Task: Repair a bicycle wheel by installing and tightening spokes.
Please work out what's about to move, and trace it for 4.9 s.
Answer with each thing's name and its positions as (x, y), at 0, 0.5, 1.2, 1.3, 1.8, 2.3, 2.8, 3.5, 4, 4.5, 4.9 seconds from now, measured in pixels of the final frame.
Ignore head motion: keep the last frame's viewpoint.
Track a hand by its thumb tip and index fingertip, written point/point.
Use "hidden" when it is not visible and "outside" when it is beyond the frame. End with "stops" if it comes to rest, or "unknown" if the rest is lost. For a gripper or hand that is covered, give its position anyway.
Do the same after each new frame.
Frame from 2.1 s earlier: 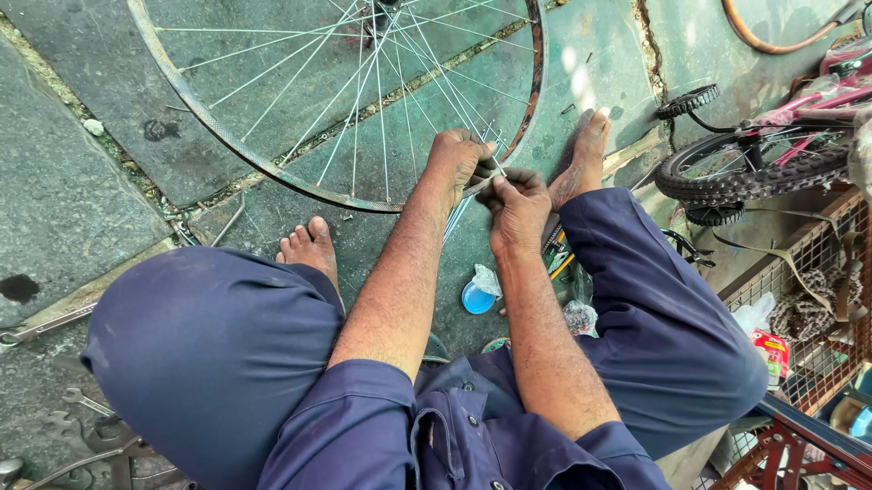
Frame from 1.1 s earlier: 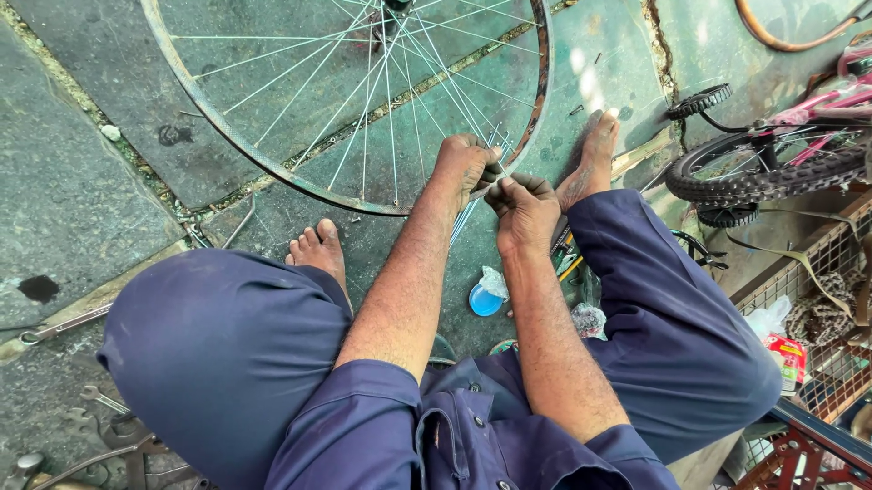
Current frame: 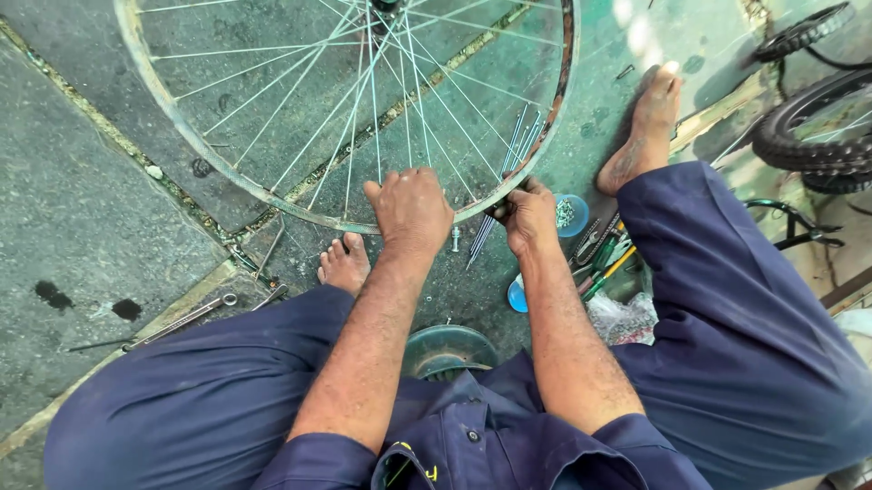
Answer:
spoked metal bicycle wheel: (354, 34) (349, 39) (375, 34) (401, 36) (477, 62) (473, 64) (472, 81) (405, 46) (363, 31) (343, 36) (339, 27)
small metal spoke nipple: hidden hidden hidden hidden (543, 175) (512, 177) hidden hidden hidden hidden hidden
left hand: (436, 195)/(429, 189) (448, 195)/(433, 181) (462, 170)/(450, 160) (466, 153)/(453, 146) (491, 123)/(479, 116) (500, 132)/(487, 121) (500, 137)/(488, 129) (469, 154)/(461, 147) (467, 169)/(443, 157) (463, 199)/(466, 187) (472, 197)/(469, 183)
right hand: (508, 193)/(504, 175) (506, 187)/(506, 166) (548, 153)/(553, 143) (561, 154)/(563, 150) (547, 187)/(550, 169) (508, 188)/(518, 179) (501, 186)/(510, 176) (476, 191)/(482, 183) (472, 202)/(477, 198) stops

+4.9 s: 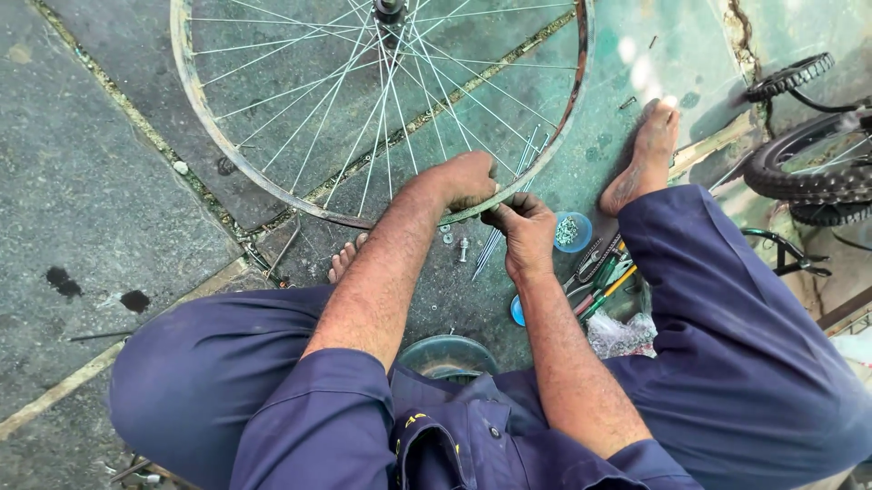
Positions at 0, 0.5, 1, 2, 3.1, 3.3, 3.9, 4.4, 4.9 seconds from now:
spoked metal bicycle wheel: (384, 38) (378, 44) (378, 37) (373, 46) (370, 46) (370, 47) (370, 49) (367, 52) (353, 54)
left hand: (492, 195)/(489, 183) (492, 189)/(486, 183) (491, 194)/(487, 192) (492, 191)/(487, 183) (490, 187)/(481, 182) (493, 184)/(483, 182) (496, 183)/(480, 181) (486, 193)/(482, 183) (483, 186)/(480, 161)

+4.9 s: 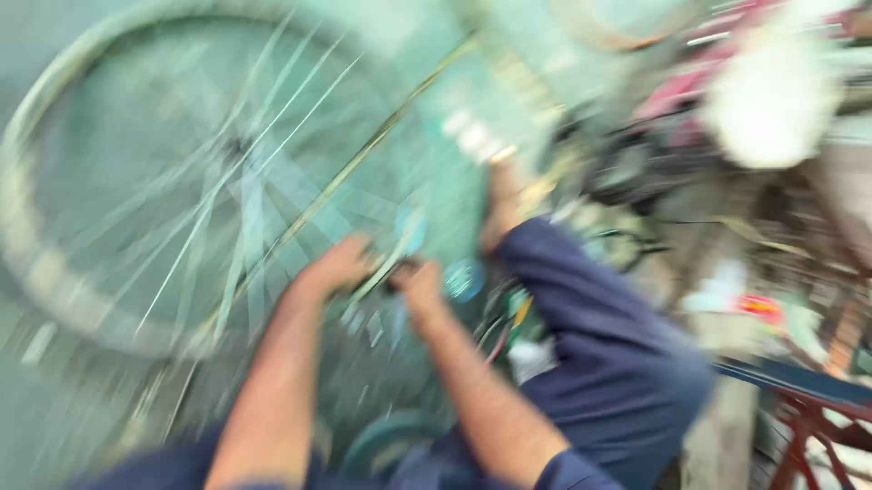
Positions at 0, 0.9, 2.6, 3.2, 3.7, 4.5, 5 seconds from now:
spoked metal bicycle wheel: (225, 177) (250, 163) hidden (230, 197) (268, 173) (268, 180) (268, 180)
left hand: (380, 260)/(372, 239) (371, 263)/(364, 259) unknown
right hand: (388, 272)/(387, 268) (600, 255)/(602, 249) (559, 284)/(563, 267) (553, 293)/(560, 271) (589, 286)/(596, 270) (486, 273)/(488, 266) (472, 272)/(476, 266)

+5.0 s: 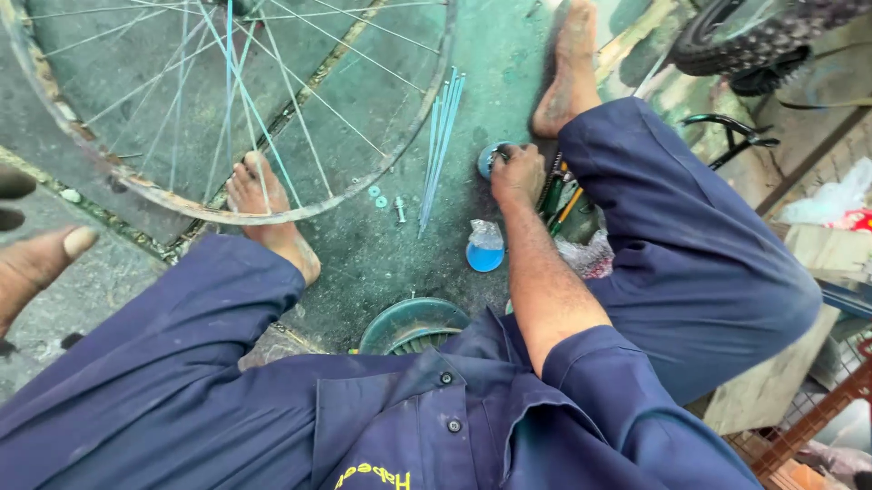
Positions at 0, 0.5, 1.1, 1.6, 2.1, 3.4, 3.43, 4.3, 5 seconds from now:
spoked metal bicycle wheel: (229, 24) (229, 24) (229, 24) (229, 24) (229, 24) (229, 24) (229, 24) (229, 24) (252, 29)
small metal spoke nipple: hidden hidden (565, 137) (529, 130) hidden hidden hidden hidden hidden
right hand: (495, 156)/(501, 149) (510, 149)/(516, 145) (578, 134)/(564, 131) (542, 125)/(542, 115) (447, 197)/(451, 189) (428, 187)/(429, 188) (430, 188)/(431, 187) (723, 30)/(707, 0) (804, 94)/(792, 70)

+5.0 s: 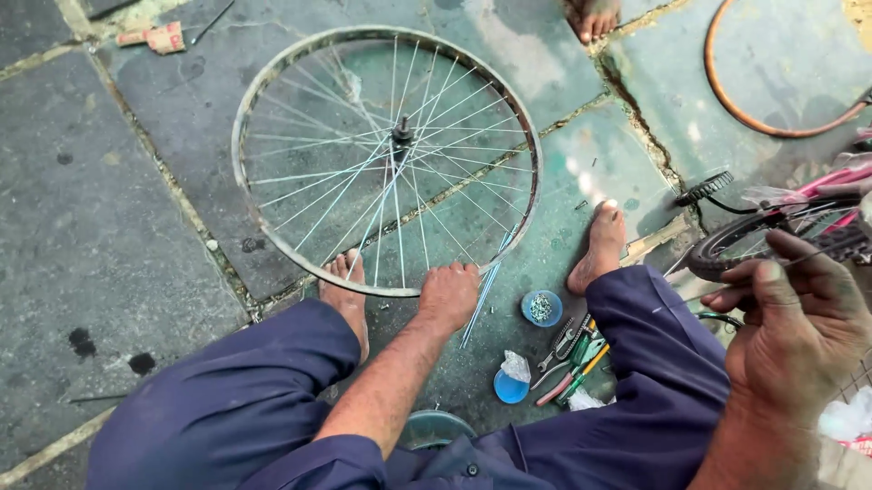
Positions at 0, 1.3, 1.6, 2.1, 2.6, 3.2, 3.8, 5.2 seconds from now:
spoked metal bicycle wheel: (391, 157) (352, 123) (312, 123) (302, 119) (314, 122) (326, 134) (333, 130) (419, 146)
silver wire spoke: (797, 260) (558, 224) (511, 225) (515, 229) (487, 229) (485, 229) (489, 226) hidden
left hand: (469, 281)/(467, 278) (183, 31)/(179, 92) (141, 39)/(132, 93) (83, 45)/(87, 76) (125, 49)/(129, 85) (168, 50)/(158, 89) (186, 54)/(183, 93) (451, 161)/(384, 151)
right hand: (771, 261)/(763, 247) (544, 224)/(545, 219) (487, 216)/(490, 211) (493, 216)/(494, 208) (467, 213)/(468, 203) (462, 213)/(462, 203) (466, 208)/(466, 200) (489, 175)/(522, 174)

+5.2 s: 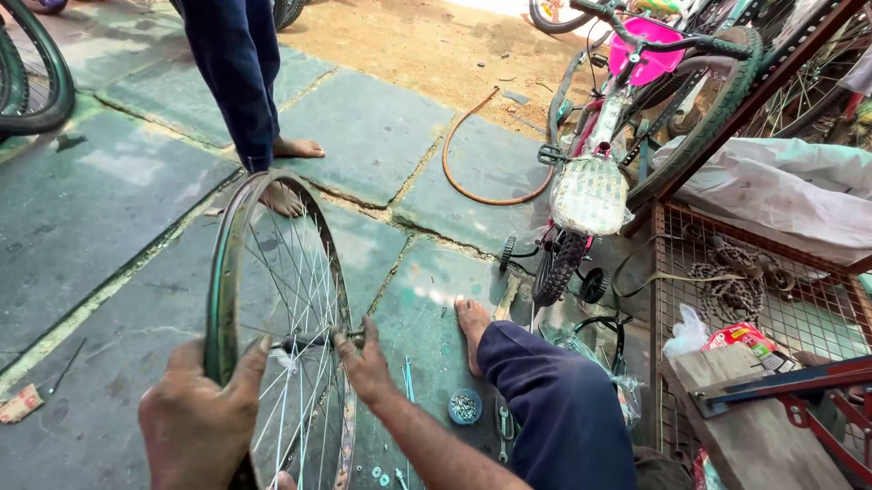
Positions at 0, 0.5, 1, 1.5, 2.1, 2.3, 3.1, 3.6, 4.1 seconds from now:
spoked metal bicycle wheel: (286, 347) (370, 331) (394, 315) (367, 309) (356, 324) (350, 325) (354, 323) (353, 323) (358, 317)
silver wire spoke: hidden (283, 351) (339, 343) (319, 360) (319, 358) (314, 359) (299, 368) (271, 379) (285, 353)
left hand: (262, 347)/(225, 366) (407, 335)/(387, 332) (299, 330)/(305, 339) (339, 355)/(342, 343) (322, 349)/(330, 356) (319, 351)/(326, 356) (298, 363)/(302, 366) (258, 377)/(265, 381) (253, 348)/(256, 347)
right hand: (337, 335)/(368, 319) (410, 309)/(405, 259) (425, 322)/(420, 252) (414, 333)/(408, 267) (412, 323)/(422, 258) (409, 329)/(418, 262) (416, 324)/(424, 258) (414, 319)/(421, 262) (434, 326)/(438, 247)

